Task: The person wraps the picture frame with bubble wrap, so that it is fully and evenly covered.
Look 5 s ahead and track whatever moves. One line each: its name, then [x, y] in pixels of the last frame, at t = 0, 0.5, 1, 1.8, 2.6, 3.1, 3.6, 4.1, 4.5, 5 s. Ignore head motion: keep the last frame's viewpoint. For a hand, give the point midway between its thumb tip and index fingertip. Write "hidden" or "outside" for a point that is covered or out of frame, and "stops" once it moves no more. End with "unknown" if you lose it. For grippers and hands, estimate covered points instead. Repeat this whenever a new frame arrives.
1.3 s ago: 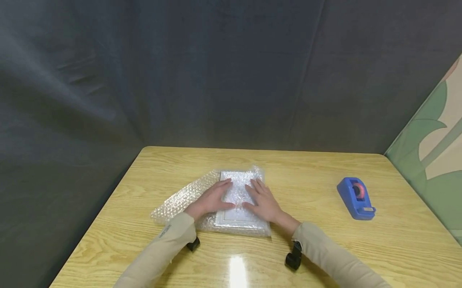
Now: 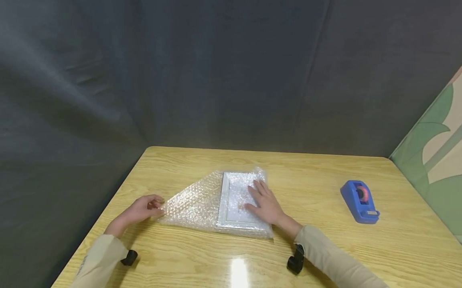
clear bubble wrap sheet: [220, 204] [221, 205] [228, 203] [239, 203] stops
left hand: [170, 206] [172, 203] [196, 191] [251, 217] [214, 194] [219, 196] [230, 194] [235, 198] [236, 197] [241, 197]

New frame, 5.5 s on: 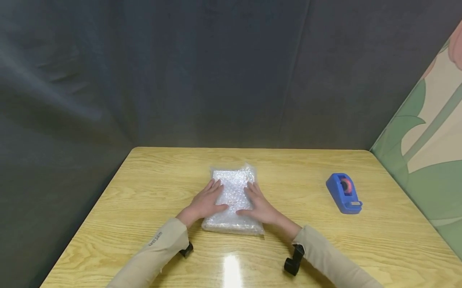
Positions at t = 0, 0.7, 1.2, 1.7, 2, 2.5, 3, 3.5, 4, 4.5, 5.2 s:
strip of clear tape: hidden hidden hidden hidden hidden hidden hidden hidden [355, 201] [358, 213] [356, 214]
right hand: [246, 199] [248, 200] [247, 195] [266, 191] [299, 185] [349, 191] [360, 202] [360, 203] [364, 203] [368, 221] [362, 226]

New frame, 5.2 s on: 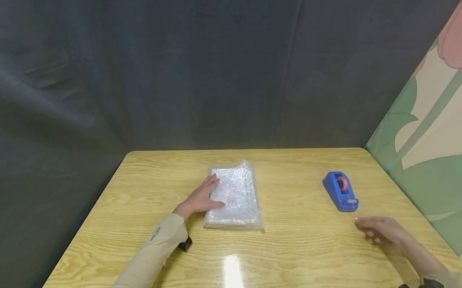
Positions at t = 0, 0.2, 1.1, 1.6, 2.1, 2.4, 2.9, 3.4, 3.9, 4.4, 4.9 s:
strip of clear tape: [354, 212] [355, 213] [353, 205] [353, 206] [353, 206] [353, 209] [341, 205] [299, 192] [256, 189] [237, 189] [237, 188]
right hand: [359, 223] [362, 225] [358, 208] [357, 208] [358, 209] [359, 210] [347, 200] [304, 189] [261, 185] [241, 185] [241, 185]

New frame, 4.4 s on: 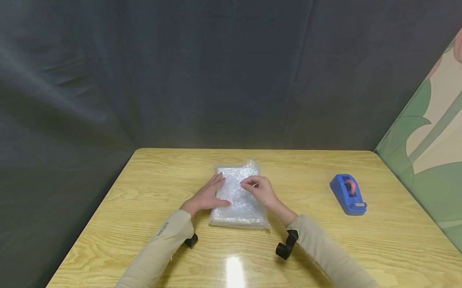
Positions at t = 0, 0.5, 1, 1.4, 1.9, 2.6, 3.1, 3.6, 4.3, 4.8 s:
right hand: [247, 185] [247, 185] [247, 186] [248, 190] [250, 184] [248, 189] [247, 189] [247, 189] [255, 194] [267, 204]

